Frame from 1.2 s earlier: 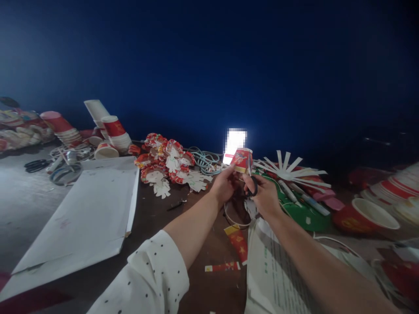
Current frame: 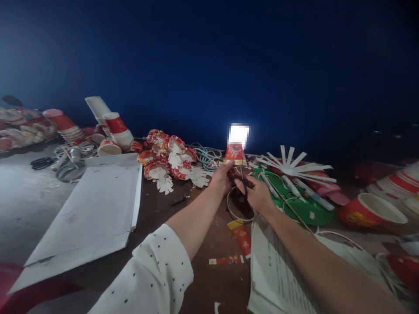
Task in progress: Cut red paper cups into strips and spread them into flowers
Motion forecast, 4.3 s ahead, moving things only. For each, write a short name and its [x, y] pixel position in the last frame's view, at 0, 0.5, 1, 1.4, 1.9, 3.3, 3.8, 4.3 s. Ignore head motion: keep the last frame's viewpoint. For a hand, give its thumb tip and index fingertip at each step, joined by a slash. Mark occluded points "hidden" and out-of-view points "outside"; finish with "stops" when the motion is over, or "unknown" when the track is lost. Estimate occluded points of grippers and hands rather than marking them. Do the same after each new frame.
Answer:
red paper cup: [234, 155] [236, 155] [237, 154] [237, 155] [238, 154] [244, 156] [247, 157] hidden
black-handled scissors: [244, 178] [240, 178] [242, 179] [243, 179] [242, 179] [249, 176] [251, 176] [255, 171]
left hand: [234, 161]/[232, 164] [237, 161]/[235, 164] [236, 161]/[234, 165] [235, 161]/[234, 166] [236, 160]/[234, 165] [242, 161]/[241, 168] [245, 163]/[243, 170] unknown
right hand: [235, 181]/[233, 176] [236, 182]/[234, 179] [236, 183]/[235, 180] [236, 182]/[234, 180] [237, 181]/[233, 179] [240, 177]/[238, 179] [242, 172]/[241, 175] [249, 165]/[245, 171]

